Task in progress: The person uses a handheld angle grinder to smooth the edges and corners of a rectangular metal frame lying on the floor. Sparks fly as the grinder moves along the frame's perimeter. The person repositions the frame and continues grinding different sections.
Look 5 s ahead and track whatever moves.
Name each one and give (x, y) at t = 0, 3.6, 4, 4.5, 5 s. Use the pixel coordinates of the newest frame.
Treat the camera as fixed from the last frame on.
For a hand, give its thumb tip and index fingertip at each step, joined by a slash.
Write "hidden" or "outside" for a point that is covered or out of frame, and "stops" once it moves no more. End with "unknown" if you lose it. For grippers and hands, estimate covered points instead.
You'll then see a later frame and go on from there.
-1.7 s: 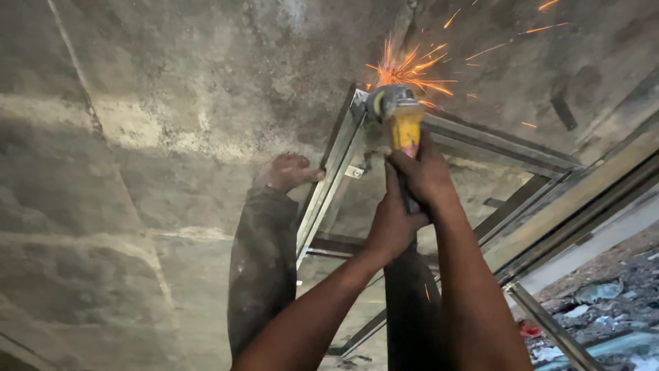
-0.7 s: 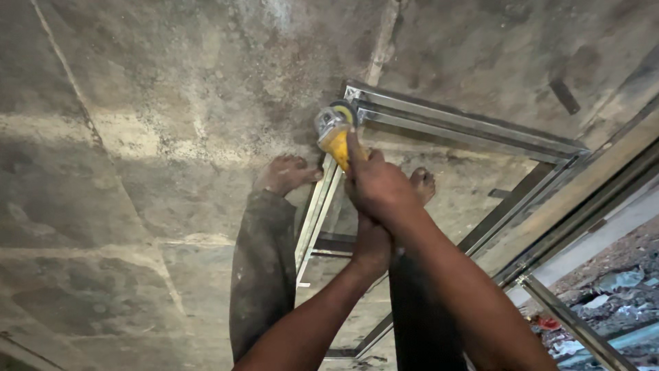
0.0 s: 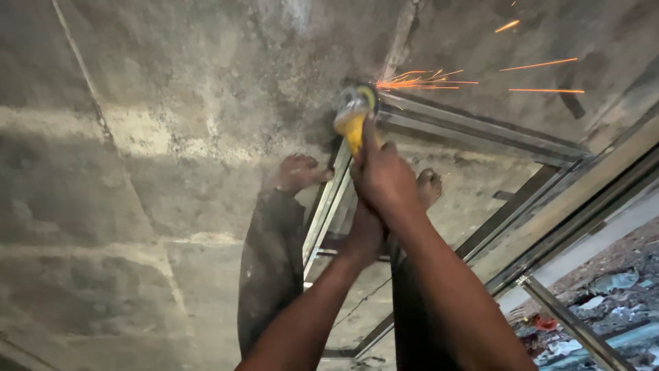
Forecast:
yellow angle grinder: (356, 124) hidden (404, 348) (411, 264) (422, 265)
left hand: (383, 194)/(396, 187) outside (350, 342)/(348, 315) (374, 297)/(378, 268) (389, 293)/(397, 271)

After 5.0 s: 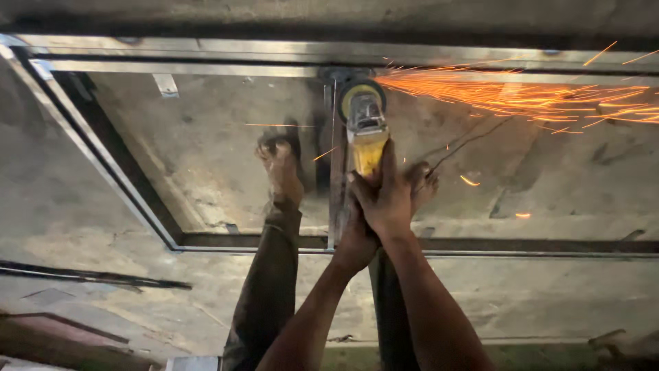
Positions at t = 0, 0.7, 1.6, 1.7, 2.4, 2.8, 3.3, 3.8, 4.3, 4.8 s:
left hand: (390, 221)/(373, 186) (384, 230)/(364, 190) (369, 215)/(364, 186) (378, 223)/(366, 188) (382, 227)/(365, 188) (381, 227)/(374, 194) (382, 233)/(373, 199) (380, 228)/(371, 201) (380, 222)/(378, 199) (378, 224)/(376, 197)

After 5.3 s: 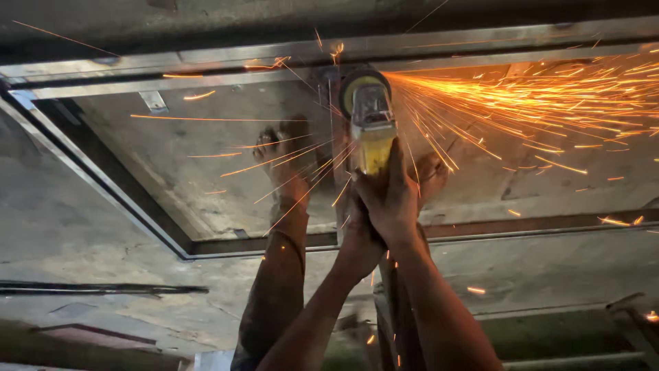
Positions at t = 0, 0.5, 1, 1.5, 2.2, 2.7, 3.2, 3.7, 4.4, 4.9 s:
yellow angle grinder: (373, 138) (370, 146) (353, 136) (372, 146) (346, 178) (308, 153) (310, 147) (313, 150) (310, 149) (321, 154)
left hand: (395, 230)/(391, 203) (379, 215)/(387, 196) (389, 224)/(374, 192) (395, 233)/(373, 198) (368, 267)/(346, 217) (309, 240)/(293, 187) (297, 236)/(283, 180) (298, 236)/(283, 175) (300, 236)/(287, 182) (308, 228)/(295, 180)
right hand: (356, 179)/(398, 140) (357, 179)/(396, 138) (340, 180)/(379, 132) (355, 189)/(396, 143) (335, 220)/(361, 187) (286, 176)/(318, 157) (282, 165)/(311, 153) (286, 170)/(314, 162) (288, 172)/(318, 158) (296, 170)/(322, 160)

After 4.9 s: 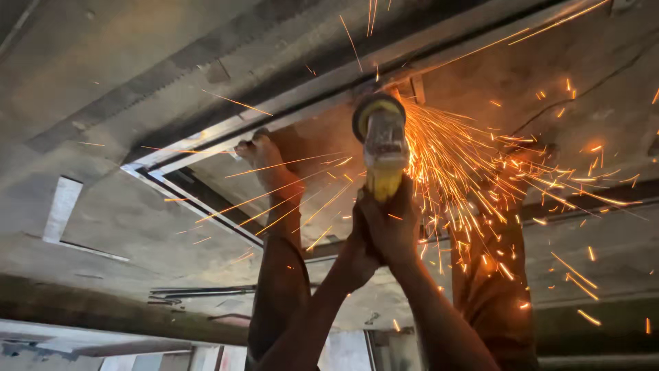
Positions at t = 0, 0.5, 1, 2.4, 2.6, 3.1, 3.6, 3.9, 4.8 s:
yellow angle grinder: (385, 165) (391, 160) (392, 158) (394, 161) (400, 159) (440, 183) (444, 135) (446, 136) (435, 143)
left hand: (387, 238)/(367, 191) (366, 212)/(387, 196) (365, 210)/(391, 200) (411, 238)/(400, 203) (425, 246)/(399, 197) (491, 262)/(459, 220) (531, 224)/(499, 182) (525, 224)/(497, 181) (508, 218)/(481, 182)
right hand: (361, 190)/(386, 172) (366, 190)/(391, 177) (365, 190)/(391, 177) (376, 195)/(411, 160) (382, 195)/(414, 159) (432, 219)/(466, 175) (441, 181)/(463, 128) (436, 180)/(457, 128) (428, 183)/(450, 133)

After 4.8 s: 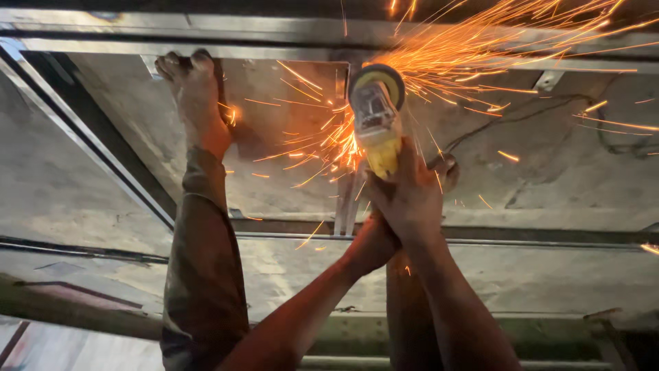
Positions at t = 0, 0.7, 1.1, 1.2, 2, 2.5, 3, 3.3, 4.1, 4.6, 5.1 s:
yellow angle grinder: (379, 139) (403, 141) (381, 134) (371, 133) (402, 339) (290, 303) (275, 285) (309, 232) (335, 207) (337, 206) (340, 214)
left hand: (414, 227)/(400, 190) (404, 233)/(395, 195) (400, 232)/(385, 189) (389, 231)/(375, 189) outside/(357, 329) (254, 341)/(301, 306) (267, 323)/(303, 279) (299, 260)/(326, 216) (325, 208)/(349, 197) (319, 200)/(336, 194) (328, 223)/(331, 198)
right hand: (365, 173)/(401, 131) (381, 173)/(424, 140) (368, 173)/(412, 138) (364, 173)/(404, 140) (374, 355)/(378, 333) (282, 298)/(281, 286) (293, 299)/(284, 285) (334, 259)/(305, 244) (353, 227)/(328, 219) (352, 232)/(331, 224) (354, 234)/(332, 228)

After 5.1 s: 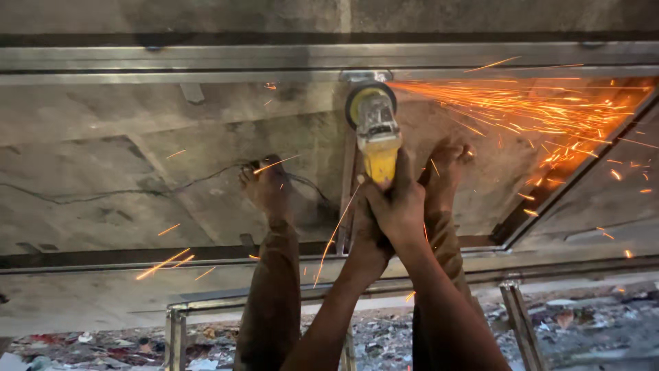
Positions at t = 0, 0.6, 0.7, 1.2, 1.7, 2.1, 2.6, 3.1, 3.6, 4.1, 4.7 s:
yellow angle grinder: (379, 147) (383, 150) (393, 141) (383, 155) (396, 148) (386, 147) (393, 143) (396, 144) (377, 142) (372, 146) (380, 144)
left hand: (396, 220)/(387, 189) (400, 224)/(385, 190) (405, 232)/(386, 190) (409, 238)/(388, 194) (411, 233)/(386, 191) (410, 235)/(389, 195) (416, 236)/(390, 195) (413, 237)/(402, 203) (405, 233)/(383, 193) (405, 234)/(393, 204) (410, 240)/(400, 210)
right hand: (365, 176)/(395, 141) (371, 178)/(396, 149) (374, 177)/(402, 147) (372, 181)/(399, 153) (377, 179)/(400, 155) (372, 179)/(401, 147) (374, 178)/(403, 144) (378, 178)/(406, 148) (360, 179)/(390, 145) stops

